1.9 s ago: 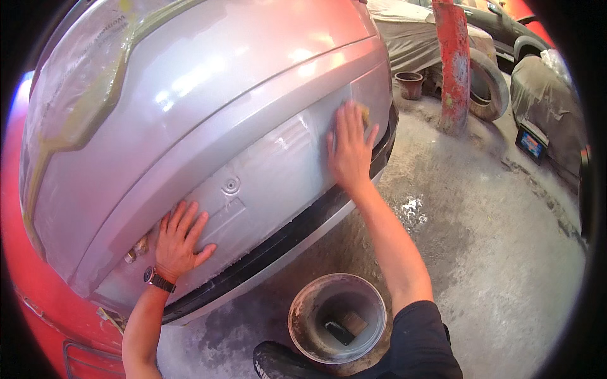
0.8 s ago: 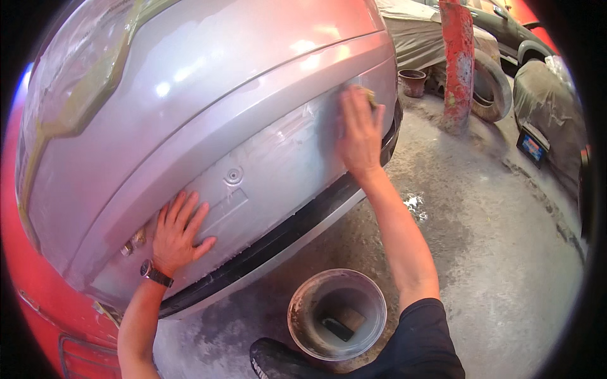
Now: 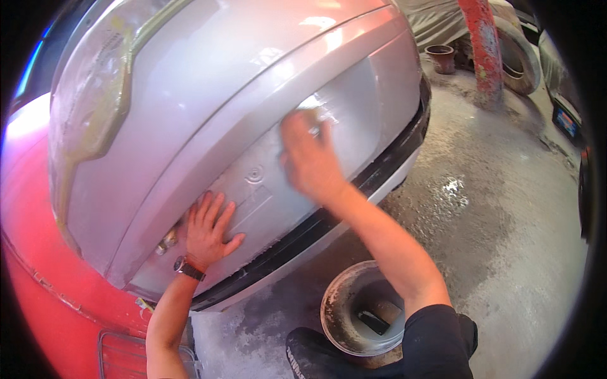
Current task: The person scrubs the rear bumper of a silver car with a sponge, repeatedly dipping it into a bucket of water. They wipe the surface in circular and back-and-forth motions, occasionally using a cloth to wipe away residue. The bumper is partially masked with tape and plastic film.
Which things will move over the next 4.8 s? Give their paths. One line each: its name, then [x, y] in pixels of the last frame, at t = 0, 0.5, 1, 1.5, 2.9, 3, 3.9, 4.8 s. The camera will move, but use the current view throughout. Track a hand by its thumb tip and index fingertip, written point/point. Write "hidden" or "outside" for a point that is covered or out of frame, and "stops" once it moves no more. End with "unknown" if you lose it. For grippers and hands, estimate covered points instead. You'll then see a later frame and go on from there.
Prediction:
yellow sponge wrapped in grey sandpaper: [305, 120] [302, 122] [322, 109] [288, 170] [287, 144] [327, 101] [293, 125] [337, 104]
right hand: [289, 156]/[286, 124] [294, 156]/[281, 129] [301, 149]/[296, 116] [290, 193]/[281, 161] [295, 166]/[284, 137] [317, 137]/[305, 110] [297, 151]/[288, 123] [318, 147]/[307, 115]

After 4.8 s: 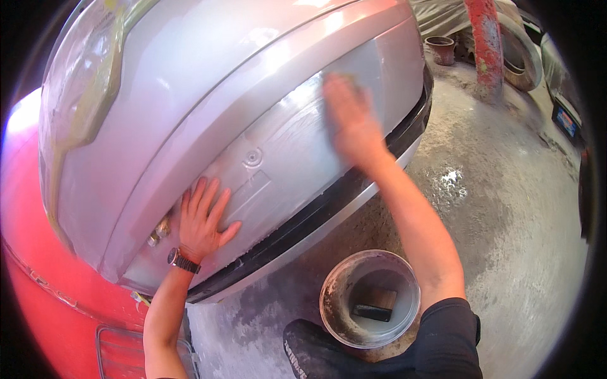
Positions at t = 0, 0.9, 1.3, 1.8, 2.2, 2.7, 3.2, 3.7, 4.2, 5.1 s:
yellow sponge wrapped in grey sandpaper: [342, 85] [311, 134] [315, 141] [315, 173] [316, 188] [371, 147] [348, 170] [371, 139] [351, 90] [367, 109]
right hand: [322, 129]/[311, 96] [301, 166]/[290, 138] [306, 162]/[303, 132] [315, 192]/[311, 165] [313, 206]/[311, 180] [347, 172]/[354, 145] [333, 184]/[340, 157] [352, 156]/[356, 131] [335, 132]/[343, 99] [345, 135]/[346, 101]

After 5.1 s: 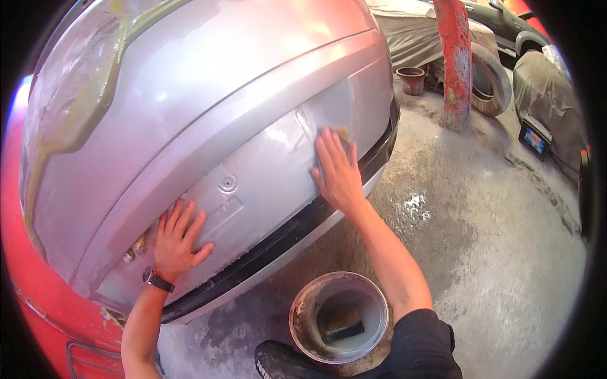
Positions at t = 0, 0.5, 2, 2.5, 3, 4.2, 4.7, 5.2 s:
yellow sponge wrapped in grey sandpaper: [337, 140] [337, 105] [351, 144] [338, 179] [298, 213] [416, 232] [404, 235] [402, 229]
pink cloth: hidden hidden hidden hidden hidden hidden [334, 331] [228, 202]
right hand: [314, 165]/[317, 133] [309, 135]/[314, 103] [332, 154]/[340, 129] [318, 199]/[328, 173] [292, 231]/[290, 206] [429, 223]/[418, 227] [416, 230]/[406, 227] [419, 223]/[405, 229]

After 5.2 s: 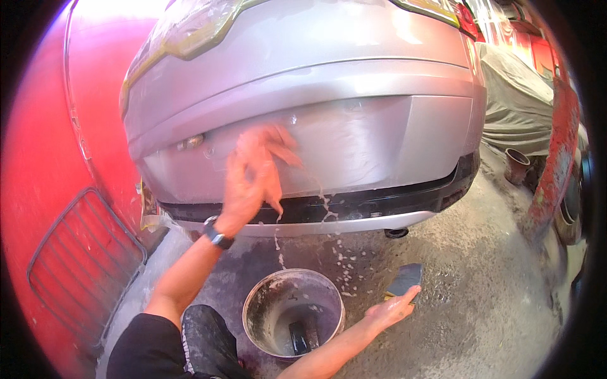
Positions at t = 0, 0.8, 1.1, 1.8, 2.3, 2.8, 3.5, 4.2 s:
pink cloth: [268, 152] [399, 119] [433, 115] [335, 200] [366, 138] [311, 142] [224, 197] [278, 286]
left hand: [269, 162]/[263, 146] [415, 141]/[413, 131] [431, 139]/[442, 103] [303, 200]/[328, 188] [384, 143]/[365, 112] [333, 156]/[323, 121] [241, 212]/[234, 194] [279, 294]/[279, 281]
right hand: [421, 287]/[409, 287] [413, 291]/[409, 284] [421, 293]/[416, 286] [431, 292]/[414, 291] [421, 286]/[402, 288] [415, 280]/[399, 282] [320, 269]/[329, 264] [320, 323]/[325, 320]

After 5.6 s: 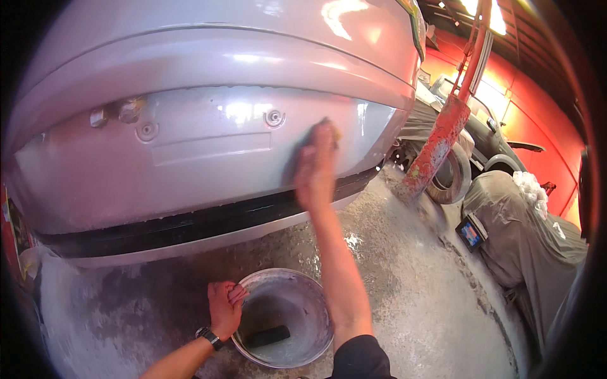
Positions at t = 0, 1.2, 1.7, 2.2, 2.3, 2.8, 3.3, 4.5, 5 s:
yellow sponge wrapped in grey sandpaper: [324, 134] [341, 106] [309, 105] [350, 108] [348, 112] [329, 153] [377, 117] [362, 159] [362, 158]
left hand: [238, 298]/[235, 286] [238, 298]/[232, 287] [239, 296]/[233, 285] [236, 296]/[232, 284] [235, 296]/[232, 284] [235, 296]/[230, 284] [233, 297]/[229, 284] [230, 298]/[227, 284] [226, 295]/[224, 284]
right hand: [313, 153]/[330, 126] [309, 130]/[324, 101] [297, 128]/[312, 98] [320, 127]/[330, 100] [316, 125]/[332, 100] [313, 161]/[331, 135] [352, 131]/[370, 112] [342, 171]/[354, 151] [347, 169]/[356, 148]

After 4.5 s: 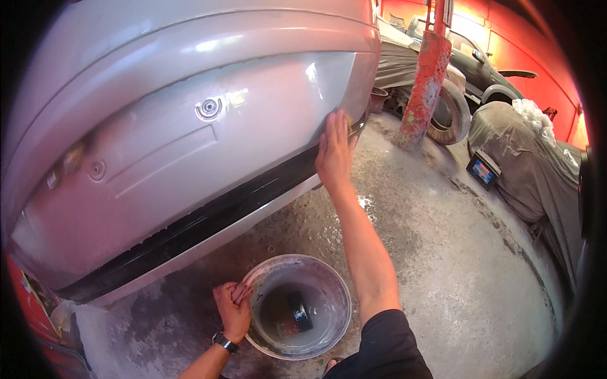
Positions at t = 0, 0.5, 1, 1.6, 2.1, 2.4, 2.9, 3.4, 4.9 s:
yellow sponge wrapped in grey sandpaper: [340, 123] [340, 122] [335, 123] [341, 111] [323, 136] [328, 130] [340, 107] [326, 108] [321, 97]
right hand: [322, 142]/[329, 117] [327, 137]/[331, 112] [315, 145]/[324, 120] [312, 134]/[331, 107] [302, 151]/[318, 122] [306, 148]/[320, 120] [323, 132]/[331, 104] [298, 135]/[314, 106] [288, 122]/[306, 93]

